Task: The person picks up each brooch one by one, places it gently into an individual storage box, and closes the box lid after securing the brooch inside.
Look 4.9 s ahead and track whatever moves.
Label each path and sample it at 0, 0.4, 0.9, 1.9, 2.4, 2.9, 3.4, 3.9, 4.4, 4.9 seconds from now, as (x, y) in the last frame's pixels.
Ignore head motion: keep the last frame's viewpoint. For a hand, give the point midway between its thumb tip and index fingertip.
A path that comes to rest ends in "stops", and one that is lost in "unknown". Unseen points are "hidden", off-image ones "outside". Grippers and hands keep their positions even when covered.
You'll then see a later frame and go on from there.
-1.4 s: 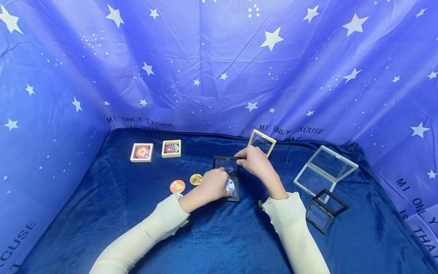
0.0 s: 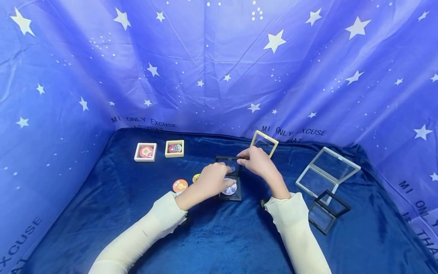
left hand: (240, 177) (230, 156) (222, 160) (223, 162) (224, 165) (225, 169) (226, 178) (226, 181) (225, 188) (226, 190)
right hand: (243, 159) (244, 160) (244, 159) (241, 160) (241, 162) (241, 166) (241, 175) (241, 180) (241, 185) (240, 187)

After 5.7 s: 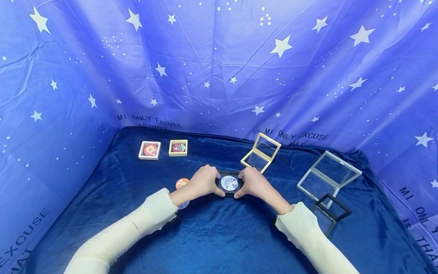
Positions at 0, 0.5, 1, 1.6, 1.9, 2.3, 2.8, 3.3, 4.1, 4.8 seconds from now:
blue and white round brooch: (229, 183) (229, 184) (229, 183) (229, 184) (229, 184) (229, 184) (229, 184) (229, 184) (227, 182) (215, 158)
black hinged display box: (229, 184) (229, 184) (229, 184) (229, 184) (229, 184) (229, 184) (229, 184) (229, 184) (228, 182) (215, 158)
left hand: (228, 191) (228, 191) (227, 192) (227, 192) (228, 191) (227, 193) (227, 185) (223, 187) (220, 183) (207, 162)
right hand: (243, 191) (243, 193) (243, 193) (242, 193) (242, 194) (243, 194) (243, 194) (243, 194) (244, 183) (272, 140)

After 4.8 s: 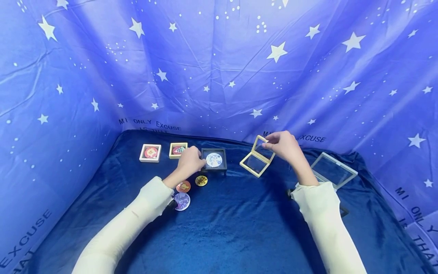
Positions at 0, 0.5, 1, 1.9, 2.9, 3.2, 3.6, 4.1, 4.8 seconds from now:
blue and white round brooch: (214, 160) (208, 153) stops
black hinged display box: (214, 160) (208, 153) stops
left hand: (207, 164) (201, 156) (199, 155) (198, 154) (199, 154) (199, 154) (199, 156) (199, 157) (204, 154)
right hand: (270, 142) (280, 138) (281, 143) (281, 148) (281, 150) (281, 150) (281, 149) (280, 148) (273, 146)

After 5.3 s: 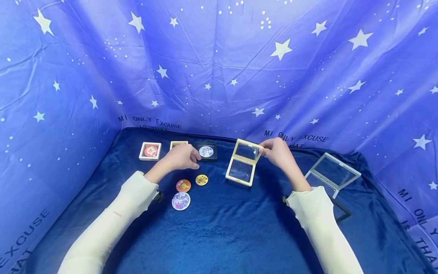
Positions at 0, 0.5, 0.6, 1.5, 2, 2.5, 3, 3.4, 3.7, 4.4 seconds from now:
pale yellow hinged display box: (244, 161) (239, 170) (239, 171) (236, 173) (235, 174) (234, 175) (234, 175) (230, 175) stops
left hand: (204, 165) (198, 178) (196, 179) (188, 189) (191, 187) stops
right hand: (265, 150) (259, 157) (258, 158) (255, 160) (254, 161) (253, 162) (253, 162) (247, 160) stops

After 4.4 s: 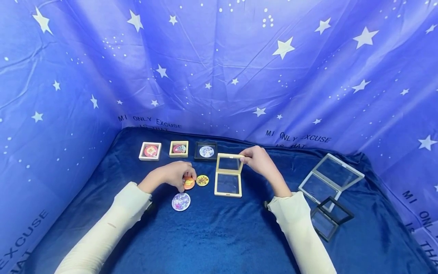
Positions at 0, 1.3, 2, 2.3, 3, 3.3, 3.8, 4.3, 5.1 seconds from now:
orange round brooch: (188, 183) (189, 183) (194, 177) (204, 171) (219, 164) (223, 163) (225, 165) (227, 167) (227, 170)
left hand: (193, 187) (195, 187) (199, 181) (210, 174) (227, 165) (230, 165) (233, 167) (235, 169) (233, 175)

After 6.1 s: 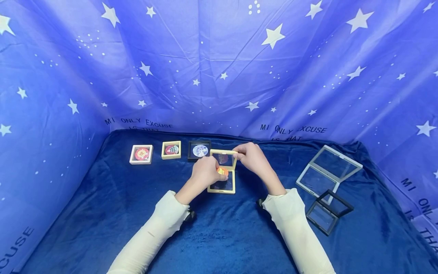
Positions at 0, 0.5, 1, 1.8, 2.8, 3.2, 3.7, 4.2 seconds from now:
left hand: (228, 178) (229, 179) (230, 181) (229, 182) (229, 182) (228, 178) (227, 164) (221, 148)

